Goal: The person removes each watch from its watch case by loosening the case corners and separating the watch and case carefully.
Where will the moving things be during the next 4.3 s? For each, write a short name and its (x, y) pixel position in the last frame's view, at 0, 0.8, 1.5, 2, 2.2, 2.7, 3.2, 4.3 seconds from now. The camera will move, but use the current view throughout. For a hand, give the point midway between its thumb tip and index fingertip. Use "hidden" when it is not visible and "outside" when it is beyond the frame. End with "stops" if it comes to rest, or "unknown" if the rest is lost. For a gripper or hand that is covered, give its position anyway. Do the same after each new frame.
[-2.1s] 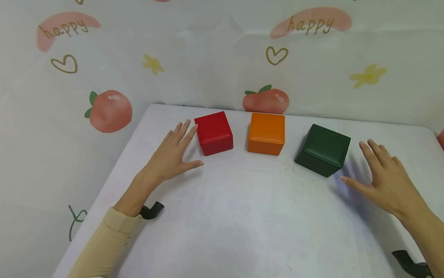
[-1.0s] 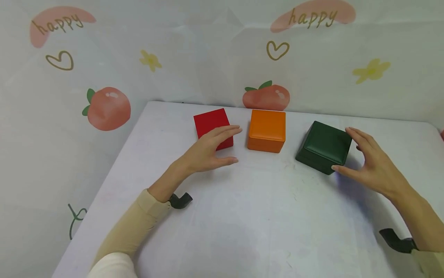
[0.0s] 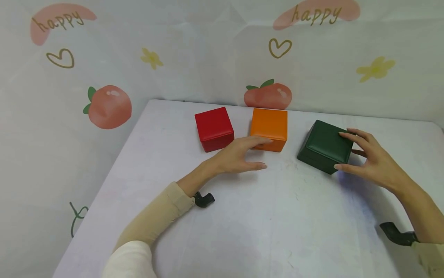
left hand: (268, 155) (289, 164) (298, 152) (300, 148) (302, 146) stops

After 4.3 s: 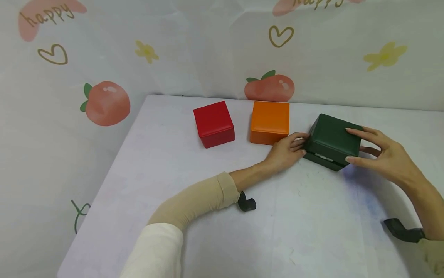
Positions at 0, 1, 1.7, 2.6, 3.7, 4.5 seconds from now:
dark green watch box: (332, 142) (334, 141) (334, 139) (334, 137) (336, 134) (336, 130)
right hand: (349, 145) (357, 136) (361, 129) (366, 117) (363, 117) (370, 105)

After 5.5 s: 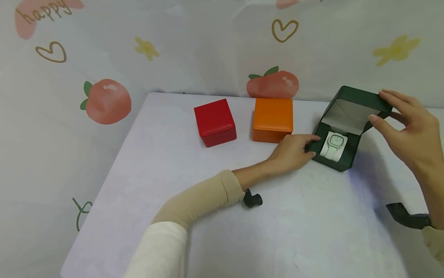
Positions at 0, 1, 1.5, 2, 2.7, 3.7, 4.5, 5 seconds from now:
left hand: (317, 146) (327, 139) (329, 140) (329, 141) (328, 142) (330, 142) stops
right hand: (379, 104) (375, 130) (357, 142) (349, 147) (343, 151) (344, 150) (345, 149) (348, 147)

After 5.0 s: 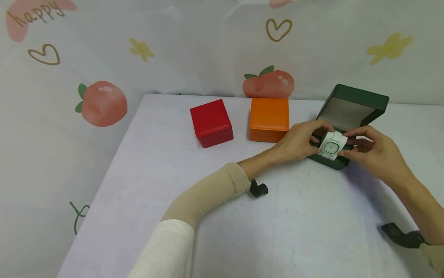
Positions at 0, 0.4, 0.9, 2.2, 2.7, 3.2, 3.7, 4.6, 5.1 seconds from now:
pale green wristwatch: (331, 148) (332, 149) (337, 141) (337, 138) (323, 137) (312, 142) (299, 148) (287, 158) (285, 159)
white watch cushion: (334, 144) (335, 144) (338, 141) (334, 142) (321, 143) (310, 148) (298, 154) (285, 162) (284, 163)
left hand: (328, 142) (330, 142) (333, 136) (328, 139) (314, 140) (302, 145) (290, 152) (277, 162) (276, 163)
right hand: (343, 146) (346, 147) (350, 141) (349, 138) (335, 142) (319, 151) (307, 156) (286, 161) (279, 162)

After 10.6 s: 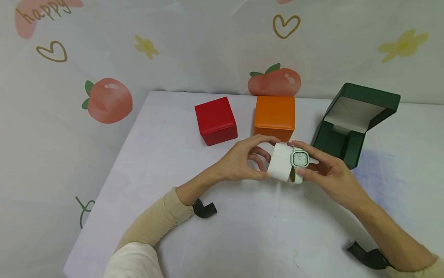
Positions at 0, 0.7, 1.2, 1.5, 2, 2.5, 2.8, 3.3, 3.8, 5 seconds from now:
pale green wristwatch: (300, 160) (301, 156) (304, 155) (306, 155) (313, 159) (314, 162) (314, 165) (317, 169) (318, 175) (321, 180)
white watch cushion: (281, 162) (283, 163) (284, 163) (285, 165) (283, 164) (285, 161) (287, 161) (294, 157) (305, 153) (332, 145)
left hand: (274, 160) (276, 161) (277, 161) (277, 162) (275, 161) (277, 159) (280, 159) (286, 155) (298, 149) (324, 143)
right hand: (295, 158) (297, 154) (300, 152) (303, 153) (310, 153) (314, 159) (314, 163) (313, 168) (315, 174) (315, 182)

